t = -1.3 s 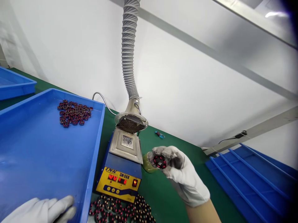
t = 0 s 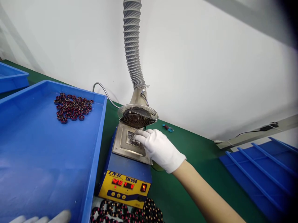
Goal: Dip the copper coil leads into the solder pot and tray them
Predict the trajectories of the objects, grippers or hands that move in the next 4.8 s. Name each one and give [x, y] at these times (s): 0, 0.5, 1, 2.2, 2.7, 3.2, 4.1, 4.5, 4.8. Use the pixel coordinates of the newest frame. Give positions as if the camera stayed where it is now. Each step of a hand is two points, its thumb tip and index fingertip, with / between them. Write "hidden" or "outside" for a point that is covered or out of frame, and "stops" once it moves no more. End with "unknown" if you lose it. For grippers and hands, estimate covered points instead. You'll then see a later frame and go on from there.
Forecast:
black ring coil with red copper windings: hidden [161, 121] [174, 168] hidden hidden hidden hidden hidden hidden
right hand: [141, 140]/[136, 139] [155, 124]/[153, 116] [165, 174]/[182, 184] unknown

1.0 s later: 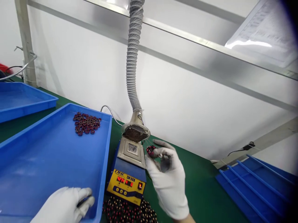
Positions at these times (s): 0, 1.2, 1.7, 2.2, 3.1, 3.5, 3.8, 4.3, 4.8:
black ring coil with red copper windings: [151, 151] [88, 221] outside [67, 210] hidden hidden hidden hidden hidden
black ring coil with red copper windings: hidden hidden hidden hidden hidden hidden [135, 183] [140, 189] [148, 194]
right hand: [148, 155]/[153, 156] outside [62, 222]/outside [70, 218]/outside [157, 196]/[166, 187] outside [162, 180]/[157, 167] [144, 183]/[150, 177] [159, 184]/[156, 192]

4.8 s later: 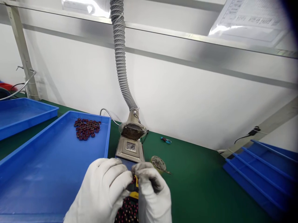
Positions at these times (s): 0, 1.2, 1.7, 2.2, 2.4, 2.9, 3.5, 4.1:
black ring coil with red copper windings: [132, 183] [120, 181] [123, 181] [124, 184] [123, 186] [125, 188] [127, 176] [128, 182]
left hand: [126, 185]/[132, 175] [111, 169]/[114, 175] [123, 187]/[129, 178] [116, 187]/[123, 187] [105, 173]/[111, 170] [97, 178]/[106, 174] [102, 181]/[110, 183] [121, 172]/[120, 159]
right hand: [142, 174]/[141, 180] [124, 178]/[121, 169] [132, 176]/[124, 172] [128, 179]/[118, 174] [127, 184]/[118, 179] [130, 188]/[121, 181] [122, 181]/[130, 173] [121, 185]/[129, 188]

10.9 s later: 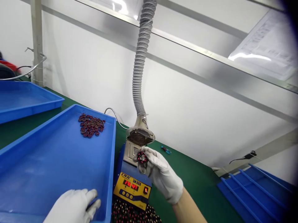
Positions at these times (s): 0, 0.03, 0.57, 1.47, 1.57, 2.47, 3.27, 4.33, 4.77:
black ring coil with red copper windings: [142, 158] [138, 158] [90, 142] hidden hidden hidden hidden hidden hidden
black ring coil with gold copper windings: hidden hidden hidden hidden hidden [159, 203] [153, 200] [158, 197] [160, 196]
left hand: [94, 197]/[96, 199] [95, 198]/[96, 200] [97, 205]/[92, 209] outside outside [152, 205]/[161, 189] [155, 207]/[165, 195] [149, 200]/[158, 194] [148, 205]/[160, 182]
right hand: [147, 155]/[142, 152] [141, 155]/[137, 152] [88, 139]/[90, 137] unknown

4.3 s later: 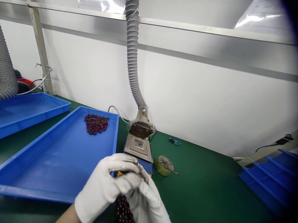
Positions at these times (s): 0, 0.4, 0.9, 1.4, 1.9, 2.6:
black ring coil with gold copper windings: [140, 176] [142, 175] [134, 185] [136, 184] [138, 176] [138, 179]
left hand: [130, 177]/[137, 172] [132, 182]/[141, 163] [122, 166]/[126, 168] [122, 172]/[125, 166] [126, 173]/[131, 162] [125, 166]/[124, 158]
right hand: [136, 176]/[135, 165] [148, 172]/[139, 165] [141, 182]/[134, 173] [146, 186]/[134, 174] [134, 180]/[144, 179] [136, 184]/[139, 187]

